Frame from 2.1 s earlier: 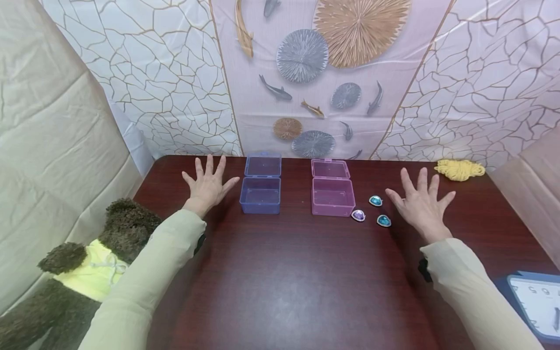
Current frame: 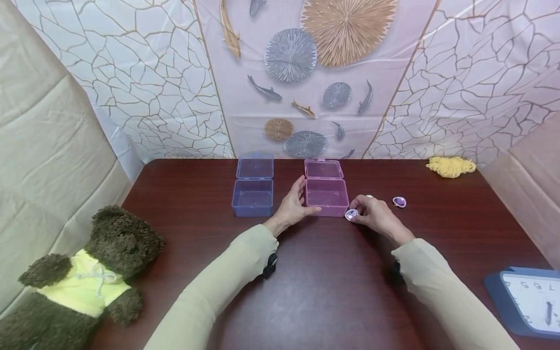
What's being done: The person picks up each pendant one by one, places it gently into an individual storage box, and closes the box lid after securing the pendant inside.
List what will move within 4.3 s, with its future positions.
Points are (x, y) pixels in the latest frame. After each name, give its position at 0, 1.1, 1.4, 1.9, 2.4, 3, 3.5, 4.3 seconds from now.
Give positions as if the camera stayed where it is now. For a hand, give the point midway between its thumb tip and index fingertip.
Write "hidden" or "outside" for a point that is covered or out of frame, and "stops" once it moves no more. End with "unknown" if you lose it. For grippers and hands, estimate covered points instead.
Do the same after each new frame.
purple gem pendant: (352, 215) (329, 189) (314, 201) (313, 204) stops
purple gem pendant: (399, 201) (399, 201) (399, 201) (399, 201) (399, 201) (400, 202) (400, 200) (325, 184)
right hand: (356, 213) (338, 187) (323, 198) (319, 203) (324, 191) (404, 196) (403, 202) (334, 182)

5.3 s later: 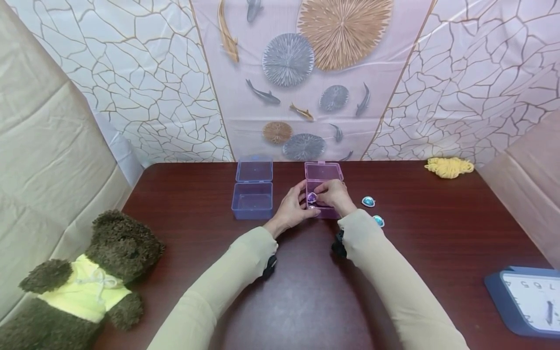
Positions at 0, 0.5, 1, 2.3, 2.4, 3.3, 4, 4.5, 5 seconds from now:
teal gem pendant: (379, 222) (379, 222) (379, 222) (375, 222) (375, 222) (253, 188) (241, 210) stops
left hand: (319, 195) (317, 195) (292, 182) (246, 196) stops
right hand: (321, 196) (327, 185) (371, 190) (380, 219) (380, 219) (263, 184) (248, 206) (250, 203) unknown

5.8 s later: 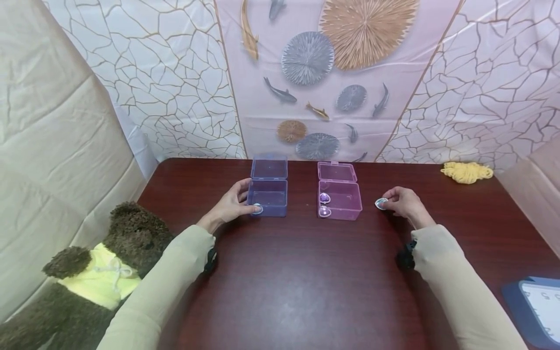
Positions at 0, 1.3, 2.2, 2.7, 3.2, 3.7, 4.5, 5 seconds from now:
teal gem pendant: (382, 203) (258, 192) (257, 197) stops
right hand: (387, 201) (267, 189) (265, 192) (279, 170) (293, 169) (291, 173) (293, 186) (294, 185)

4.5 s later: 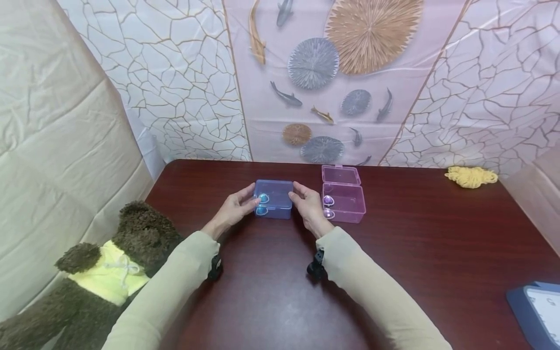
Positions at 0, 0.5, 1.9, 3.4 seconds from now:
left hand: (264, 191) (265, 191) (335, 198) (337, 197)
right hand: (297, 188) (298, 187) (367, 175) (368, 187)

